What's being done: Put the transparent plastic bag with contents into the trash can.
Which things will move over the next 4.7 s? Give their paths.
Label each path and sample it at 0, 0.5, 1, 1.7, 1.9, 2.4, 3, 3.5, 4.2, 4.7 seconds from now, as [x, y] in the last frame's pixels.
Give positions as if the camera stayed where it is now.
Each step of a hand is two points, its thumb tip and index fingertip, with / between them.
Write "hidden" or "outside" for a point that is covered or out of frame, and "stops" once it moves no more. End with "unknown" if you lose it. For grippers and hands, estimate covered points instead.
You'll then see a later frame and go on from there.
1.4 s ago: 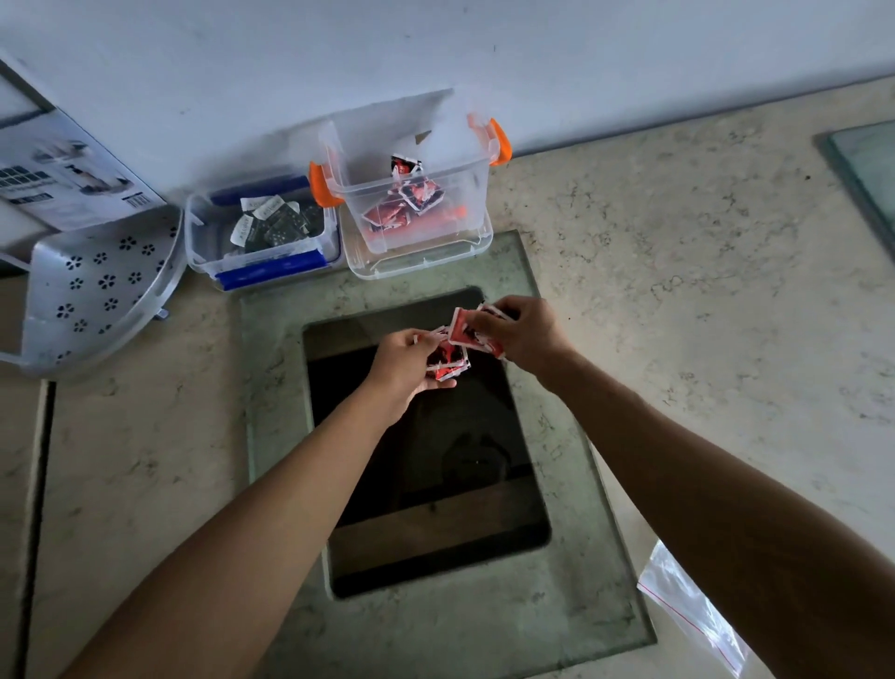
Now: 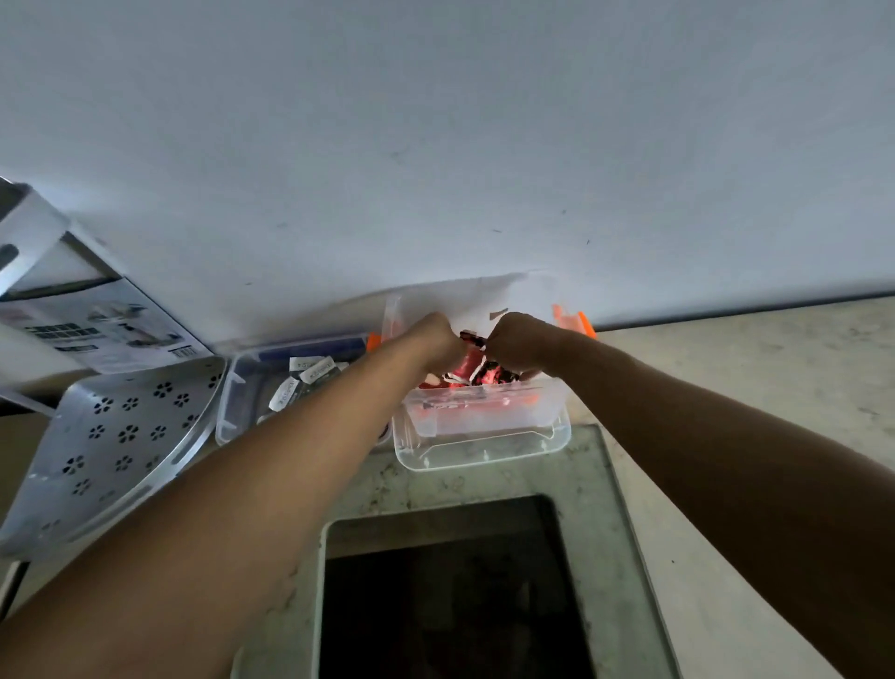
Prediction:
right hand: [493, 349]/[491, 353] [503, 350]/[495, 360] outside outside outside outside outside unknown

